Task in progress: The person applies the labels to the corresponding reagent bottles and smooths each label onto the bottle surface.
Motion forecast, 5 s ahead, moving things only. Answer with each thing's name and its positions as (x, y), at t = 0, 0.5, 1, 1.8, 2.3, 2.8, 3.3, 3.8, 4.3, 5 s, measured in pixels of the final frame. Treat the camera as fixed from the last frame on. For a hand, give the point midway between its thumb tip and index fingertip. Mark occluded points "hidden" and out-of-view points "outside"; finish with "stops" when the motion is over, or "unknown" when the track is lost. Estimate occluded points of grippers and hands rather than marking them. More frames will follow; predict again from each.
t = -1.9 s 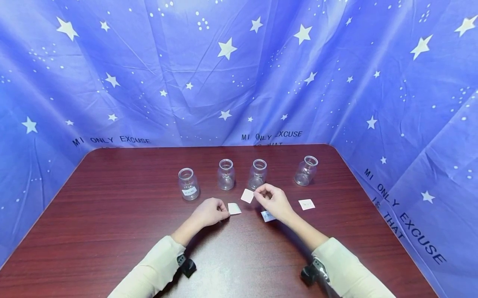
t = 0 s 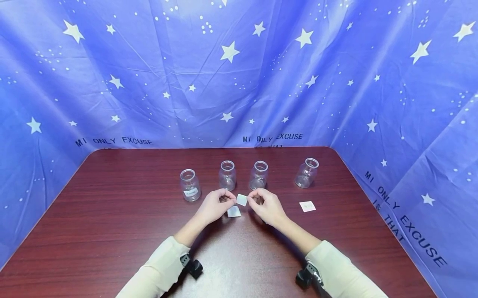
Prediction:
white adhesive label with writing: (242, 200) (242, 200) (243, 197) (241, 196) (240, 196) (237, 192) (233, 189) (230, 187) stops
left hand: (238, 202) (243, 199) (242, 200) (237, 197) (236, 197) (233, 195) (230, 192) (227, 190) (226, 188) (225, 186)
right hand: (252, 200) (248, 204) (245, 206) (251, 200) (251, 197) (248, 193) (242, 191) (240, 189) (239, 187) (238, 185)

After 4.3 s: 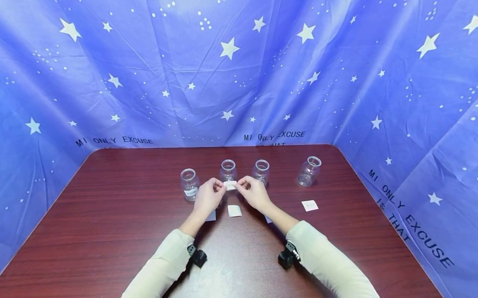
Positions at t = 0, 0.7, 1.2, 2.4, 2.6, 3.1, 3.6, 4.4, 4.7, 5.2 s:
left hand: (227, 188) (226, 186) (226, 186) (225, 180) (224, 180) (224, 182) (223, 180) (222, 183) (227, 190) (244, 199)
right hand: (240, 187) (239, 185) (239, 184) (239, 176) (239, 177) (238, 179) (238, 179) (242, 179) (247, 182) (260, 189)

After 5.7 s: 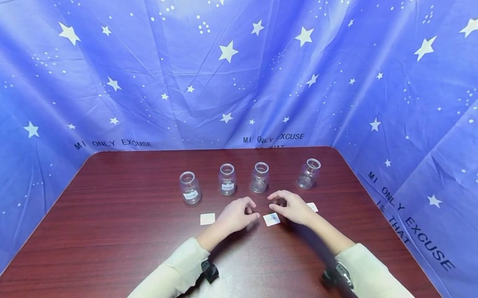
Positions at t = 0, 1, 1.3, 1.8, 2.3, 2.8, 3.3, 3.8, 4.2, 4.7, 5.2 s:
white adhesive label with writing: (272, 219) (271, 219) (271, 218) (270, 219) (271, 218) (272, 218) (271, 215) (269, 210) (267, 208) (262, 203) (258, 202)
left hand: (261, 213) (270, 224) (270, 224) (270, 223) (270, 223) (270, 222) (269, 217) (266, 215) (265, 216) (259, 212) (259, 213)
right hand: (273, 204) (281, 219) (280, 220) (280, 221) (278, 220) (277, 222) (277, 218) (276, 214) (274, 211) (270, 203) (263, 208)

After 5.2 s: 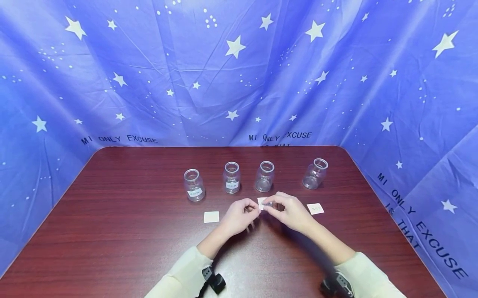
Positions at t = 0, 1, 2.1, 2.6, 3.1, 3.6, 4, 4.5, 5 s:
white adhesive label with writing: (263, 203) (255, 209) (259, 207) (262, 203) (264, 199) (268, 196) stops
blank label backing paper: hidden hidden (254, 207) (257, 209) (257, 207) (260, 208) (268, 211) (266, 214) (263, 213)
left hand: (263, 213) (258, 215) (258, 218) (257, 218) (256, 217) (258, 217) (265, 221) (262, 224) (263, 224)
right hand: (267, 208) (260, 213) (269, 205) (273, 201) (275, 198) (279, 195) stops

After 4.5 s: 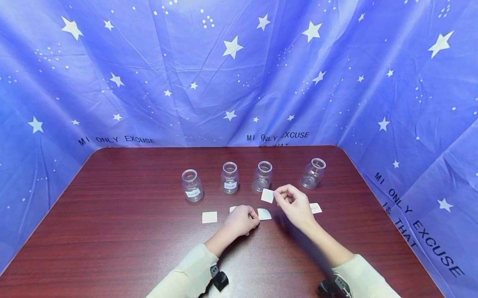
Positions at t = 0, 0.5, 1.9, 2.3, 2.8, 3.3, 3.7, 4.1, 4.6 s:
white adhesive label with writing: (267, 195) (267, 197) (265, 201) (263, 201) (261, 200) (258, 198) stops
left hand: (260, 224) (261, 225) (260, 215) (260, 207) (260, 200) (259, 198) (257, 198) stops
right hand: (279, 195) (279, 197) (276, 200) (273, 200) (268, 202) (265, 204) (263, 205) (263, 204) (271, 195)

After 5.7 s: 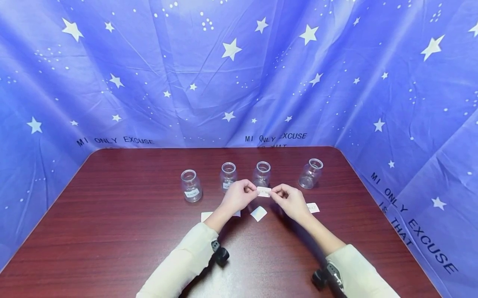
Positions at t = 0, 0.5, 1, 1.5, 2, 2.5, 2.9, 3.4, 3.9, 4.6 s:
left hand: (260, 193) (261, 191) (262, 188) (261, 186) (260, 186) (261, 185) (261, 185) (259, 184) stops
right hand: (275, 195) (275, 191) (275, 188) (274, 186) (273, 186) (273, 186) (273, 185) (270, 180) stops

